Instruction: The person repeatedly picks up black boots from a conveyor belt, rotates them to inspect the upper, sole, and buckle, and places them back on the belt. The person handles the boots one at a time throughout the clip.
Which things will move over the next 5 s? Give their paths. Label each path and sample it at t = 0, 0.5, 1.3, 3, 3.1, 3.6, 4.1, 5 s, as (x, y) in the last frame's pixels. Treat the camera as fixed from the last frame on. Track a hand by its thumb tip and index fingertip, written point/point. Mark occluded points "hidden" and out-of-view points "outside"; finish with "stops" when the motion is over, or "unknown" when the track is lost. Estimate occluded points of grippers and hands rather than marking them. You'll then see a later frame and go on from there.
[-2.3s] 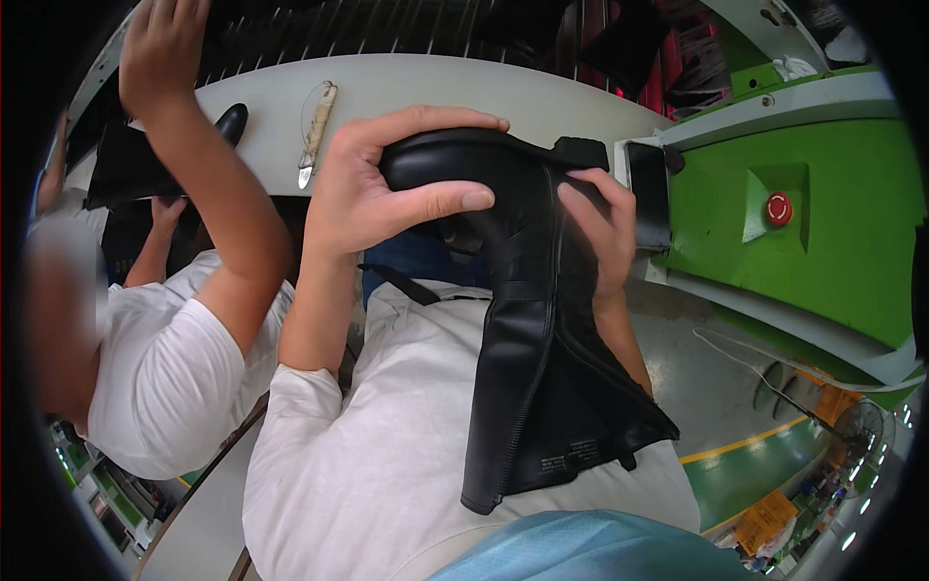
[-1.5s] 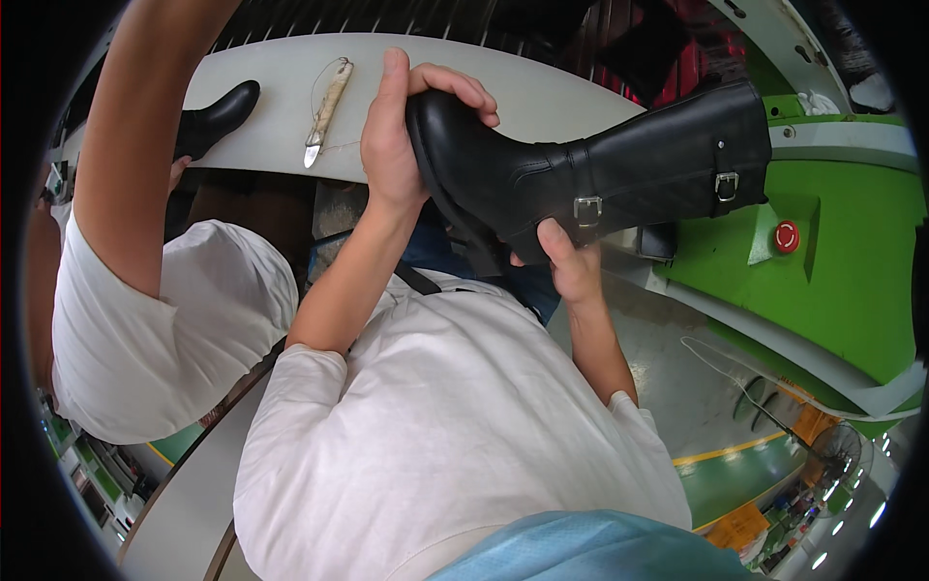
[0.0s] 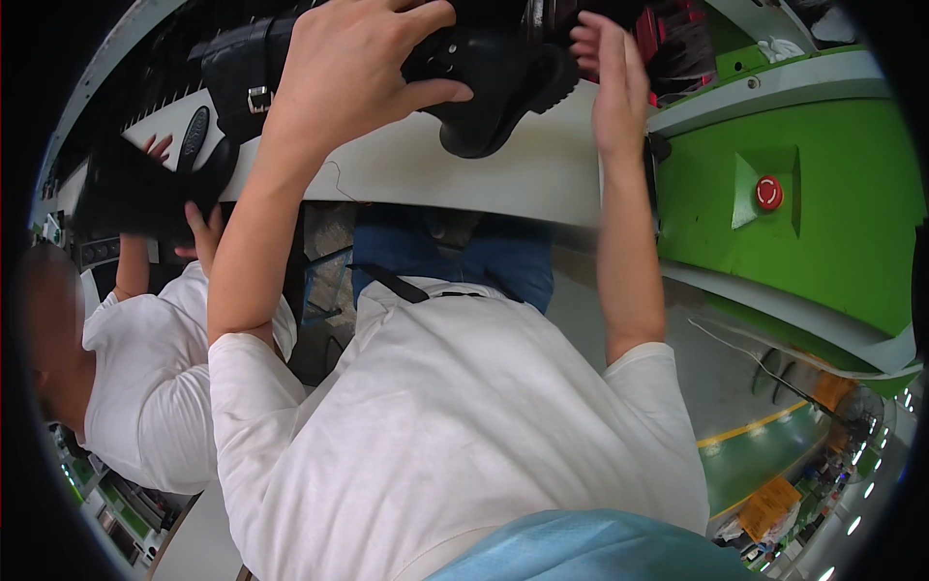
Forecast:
tall black buckled boot: (421, 70) (425, 84) (432, 78) (422, 107) (425, 111) (428, 121) (400, 122) (451, 133)
left hand: (456, 83)/(439, 30) (470, 103)/(439, 43) (483, 90)/(447, 35) (474, 137)/(456, 69) (478, 141)/(462, 70) (482, 157)/(461, 79) (403, 178)/(461, 132) (467, 202)/(452, 152)
right hand: (607, 34)/(571, 21) (561, 42)/(513, 51) (551, 43)/(520, 44) (532, 67)/(501, 67) (533, 73)/(505, 70) (522, 88)/(513, 75) (454, 208)/(459, 118) (494, 187)/(500, 182)

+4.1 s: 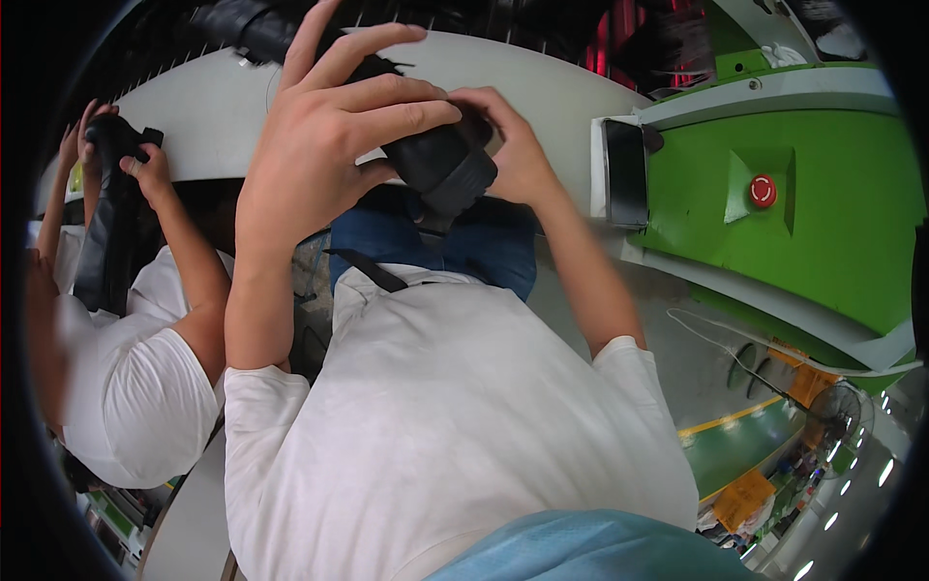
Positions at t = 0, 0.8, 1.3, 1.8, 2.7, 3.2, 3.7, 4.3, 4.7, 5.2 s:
tall black buckled boot: (389, 99) (438, 114) (439, 111) (437, 109) (427, 153) (447, 130) (446, 128) (432, 116) (440, 106) (452, 122)
left hand: (390, 157)/(457, 110) (454, 185)/(441, 132) (450, 181)/(435, 153) (446, 180)/(433, 151) (467, 181)/(428, 101) (424, 216)/(411, 163) (407, 223)/(404, 167) (406, 215)/(397, 169) (386, 216)/(391, 164) (417, 199)/(402, 146)
right hand: (439, 191)/(449, 98) (482, 171)/(489, 165) (480, 170)/(501, 140) (497, 171)/(510, 135) (436, 184)/(430, 82) (456, 217)/(454, 190) (436, 211)/(430, 200) (422, 212)/(425, 173) (417, 214)/(412, 146) (469, 211)/(478, 171)

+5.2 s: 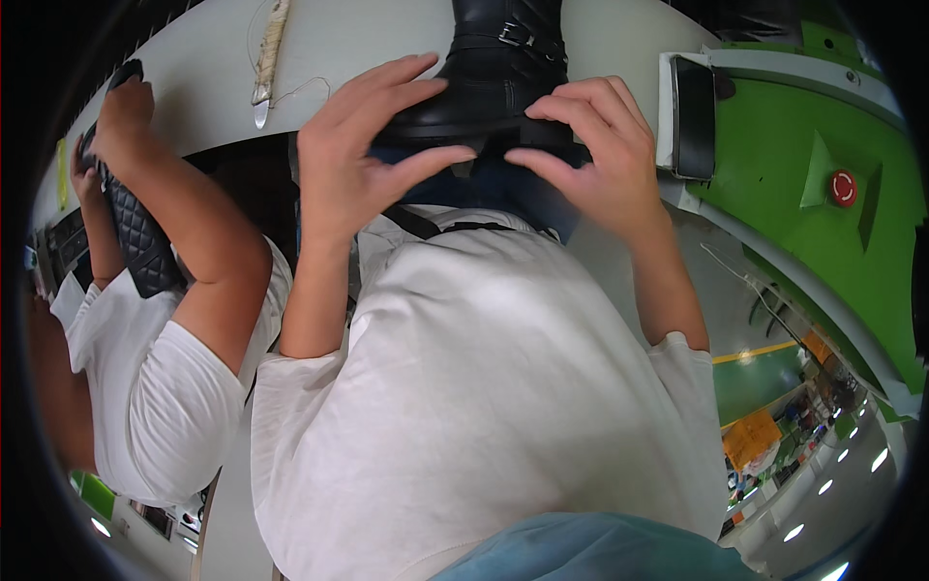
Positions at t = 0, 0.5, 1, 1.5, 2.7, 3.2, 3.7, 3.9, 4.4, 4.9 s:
tall black buckled boot: (505, 51) (499, 52) (500, 44) (535, 34) (220, 32) hidden hidden hidden hidden hidden
tall black buckled boot: hidden hidden hidden hidden hidden hidden hidden hidden (496, 3) (580, 90)
left hand: (458, 143)/(435, 80) (483, 128)/(459, 78) (486, 135)/(458, 100) (412, 216)/(397, 93) (218, 76)/(214, 45) unknown
right hand: (523, 155)/(537, 110) (516, 156)/(527, 99) (522, 71)/(560, 15) (562, 62)/(555, 25) (550, 68)/(547, 63) outside unknown

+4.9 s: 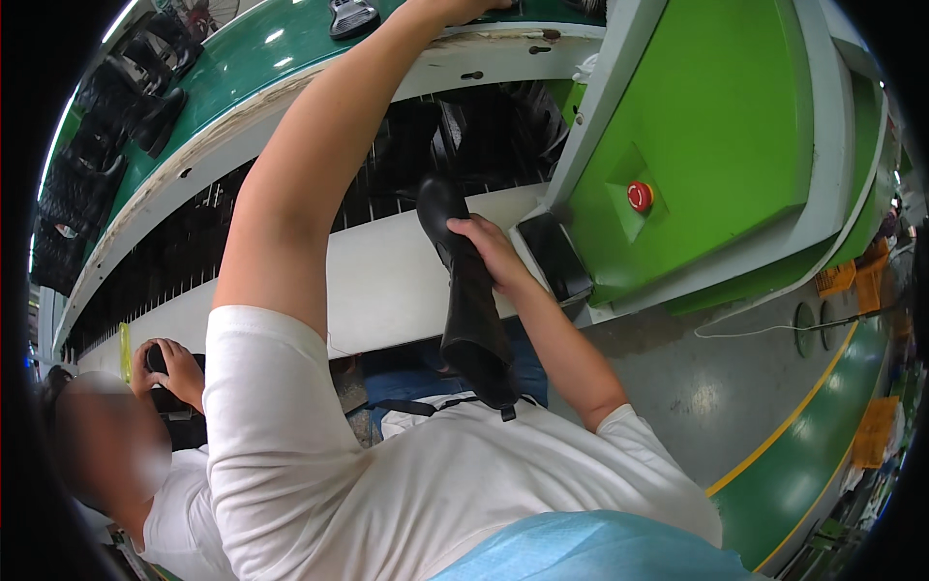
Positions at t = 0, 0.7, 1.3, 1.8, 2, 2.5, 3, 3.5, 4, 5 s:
tall black buckled boot: (469, 288) (487, 272) (510, 284) (522, 288) (509, 319) (464, 356) (458, 356) (460, 359) (457, 359) (504, 362)
black rubber boot sole: hidden hidden (381, 205) (409, 249) (421, 264) (394, 272) (389, 247) (401, 220) (395, 256) (387, 318)
left hand: (504, 3)/outside outside (360, 179)/(349, 164) (385, 231)/(383, 221) (392, 220)/(397, 217) (315, 232)/(398, 213) (312, 244)/(400, 222) (355, 231)/(381, 220) (414, 265)/(403, 235) (368, 271)/(345, 263)
right hand: (453, 220)/(444, 228) (472, 212)/(453, 227) (489, 207)/(460, 231) (495, 205)/(463, 229) (490, 224)/(449, 247) (444, 279)/(421, 297) (435, 285)/(421, 299) (432, 286)/(421, 299) (433, 281)/(421, 286) (500, 277)/(433, 326)

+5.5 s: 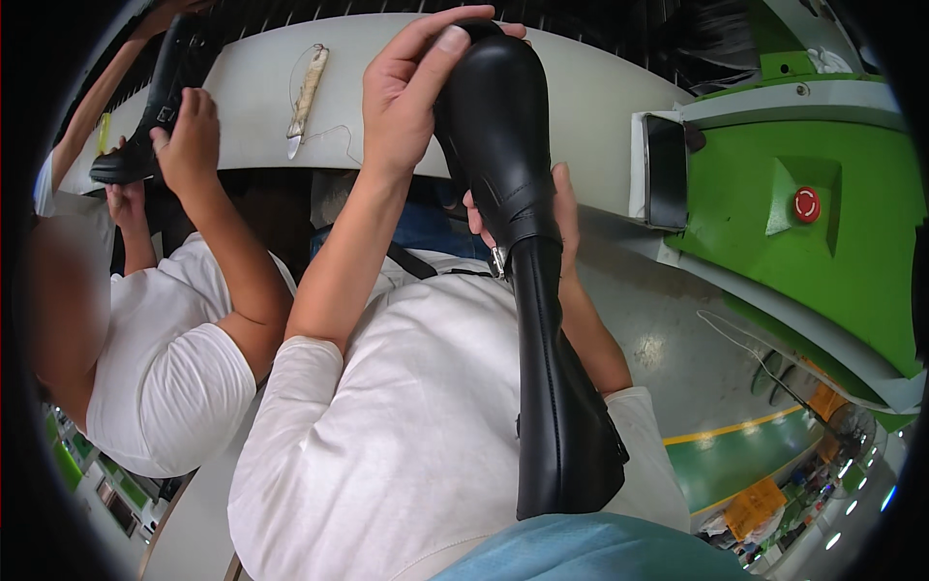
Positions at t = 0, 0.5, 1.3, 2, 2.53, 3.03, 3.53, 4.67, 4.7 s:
tall black buckled boot: (533, 261) (521, 257) (514, 263) (520, 271) (517, 276) (518, 279) (509, 292) (526, 276) (528, 276)
black rubber boot sole: (443, 123) (420, 96) (416, 95) (408, 95) (449, 50) (465, 61) (466, 80) (482, 116) (483, 114)
left hand: (451, 27)/(487, 10) (315, 36)/(488, 17) (322, 48)/(483, 29) (481, 97)/(482, 32) (487, 105)/(467, 27) (509, 116)/(475, 37) (496, 145)/(470, 62) (421, 161)/(411, 90) (424, 164)/(415, 94)
right hand: (559, 162)/(483, 179) (553, 160)/(462, 175) (551, 162)/(464, 172) (553, 170)/(468, 186) (551, 190)/(485, 162) (543, 190)/(489, 172) (531, 209)/(495, 179) (546, 198)/(564, 158) (546, 197)/(560, 160)

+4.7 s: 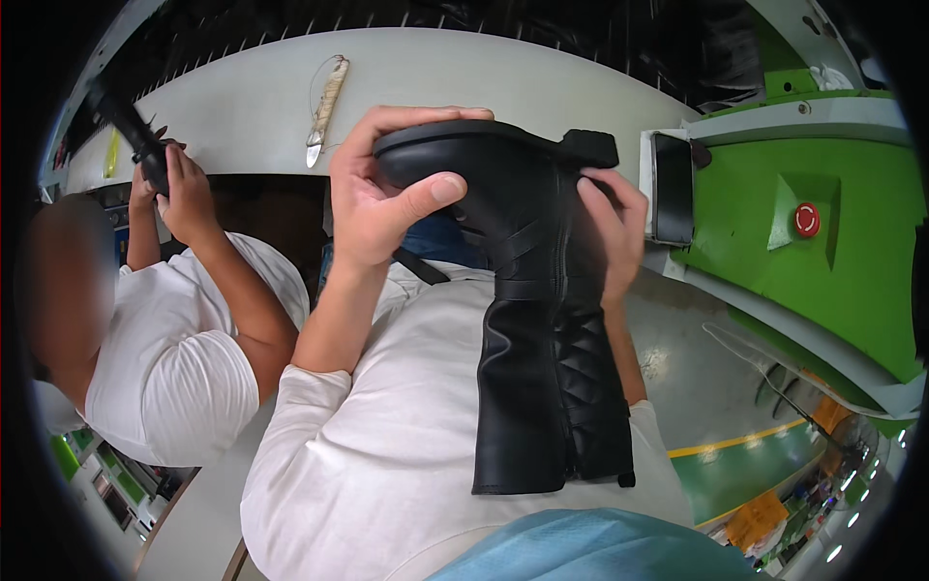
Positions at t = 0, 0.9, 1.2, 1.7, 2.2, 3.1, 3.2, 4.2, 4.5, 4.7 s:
tall black buckled boot: (543, 288) (588, 211) (553, 154) (575, 175) (591, 182) (398, 71) (410, 74) (532, 137) stops
black rubber boot sole: (504, 132) (446, 193) (427, 215) (438, 221) (440, 223) (647, 166) (653, 175) (622, 161) (627, 158) (630, 158)
left hand: (450, 179)/(441, 110) (401, 147)/(465, 81) (328, 94)/(406, 125) (359, 86)/(426, 93) (388, 86)/(440, 114) (538, 151)/(581, 93) (549, 164)/(594, 111) (560, 185)/(577, 108) (564, 182)/(577, 105) (569, 181)/(581, 104)
right hand: (560, 213)/(575, 178) (556, 201)/(564, 159) (539, 207)/(525, 186) (551, 223)/(554, 179) (554, 216)/(567, 184) (700, 94)/(658, 49) (723, 115)/(661, 63) (652, 135)/(602, 110) (657, 131)/(605, 108) (660, 132)/(608, 110)

